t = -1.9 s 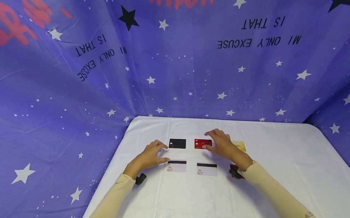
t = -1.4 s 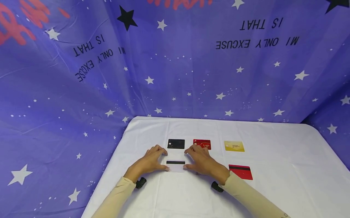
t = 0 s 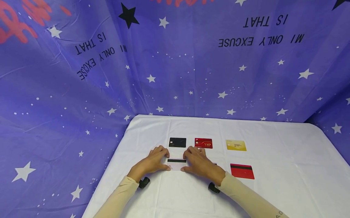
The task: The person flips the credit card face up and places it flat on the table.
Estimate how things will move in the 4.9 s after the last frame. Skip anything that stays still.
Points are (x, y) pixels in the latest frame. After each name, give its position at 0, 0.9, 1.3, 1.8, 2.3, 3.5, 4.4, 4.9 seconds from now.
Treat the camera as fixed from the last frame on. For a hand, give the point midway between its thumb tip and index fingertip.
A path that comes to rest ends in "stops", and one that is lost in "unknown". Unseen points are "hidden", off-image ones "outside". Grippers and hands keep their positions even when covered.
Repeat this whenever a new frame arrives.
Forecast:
pale pink floral card: (177, 165) (177, 165) (177, 164) (178, 161) (180, 155) (178, 154) (178, 160) (176, 161)
left hand: (168, 165) (173, 159) (174, 158) (175, 155) (174, 151) (171, 157) (170, 161) (168, 162)
right hand: (182, 165) (181, 165) (180, 163) (176, 162) (177, 157) (180, 154) (182, 162) (181, 163)

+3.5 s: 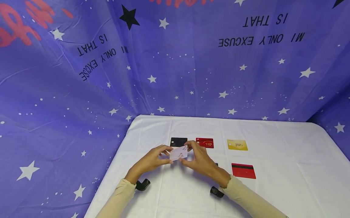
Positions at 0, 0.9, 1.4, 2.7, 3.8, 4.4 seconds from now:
pale pink floral card: (217, 165) (217, 165) (217, 165) (217, 165) (217, 165) (210, 167)
left hand: (172, 157) (171, 161) (169, 162) (171, 161) (200, 169) (200, 168)
right hand: (181, 153) (183, 162) (182, 163) (186, 160) (216, 166) (215, 169)

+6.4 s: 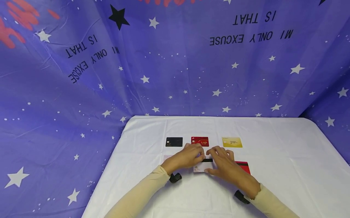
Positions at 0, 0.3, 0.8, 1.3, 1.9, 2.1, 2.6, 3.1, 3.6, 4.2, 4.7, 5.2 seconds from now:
pale pink floral card: (203, 165) (203, 164) (205, 156) (206, 151) (205, 150) (206, 150) (204, 154) (203, 158) (201, 159) (200, 159) (200, 159) (197, 158)
left hand: (203, 159) (202, 158) (201, 146) (204, 153) (201, 154) (199, 155) (196, 156) (195, 160) (194, 161) (193, 162) (193, 162) (199, 158)
right hand: (205, 164) (202, 164) (203, 155) (204, 151) (205, 149) (206, 150) (207, 156) (206, 160) (205, 161) (205, 162) (205, 162) (214, 159)

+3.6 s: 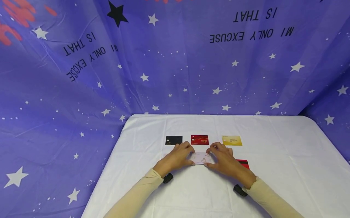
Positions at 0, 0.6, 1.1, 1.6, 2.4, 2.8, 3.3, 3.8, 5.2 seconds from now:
left hand: (194, 159) (193, 160) (193, 160) (199, 157) (230, 165) (230, 167) (230, 167) (229, 167) (237, 162)
right hand: (205, 160) (205, 161) (205, 161) (214, 158) (245, 165) stops

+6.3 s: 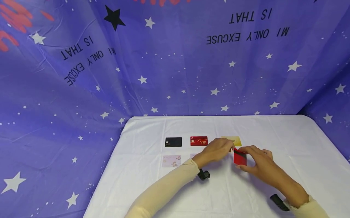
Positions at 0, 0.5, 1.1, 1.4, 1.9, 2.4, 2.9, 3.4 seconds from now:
left hand: (233, 149) (240, 160) (239, 158) (237, 158) (232, 158) (230, 160) (229, 162) (228, 163)
right hand: (237, 160) (241, 154) (245, 153) (248, 153) (245, 157) (242, 160) (240, 161) (240, 163)

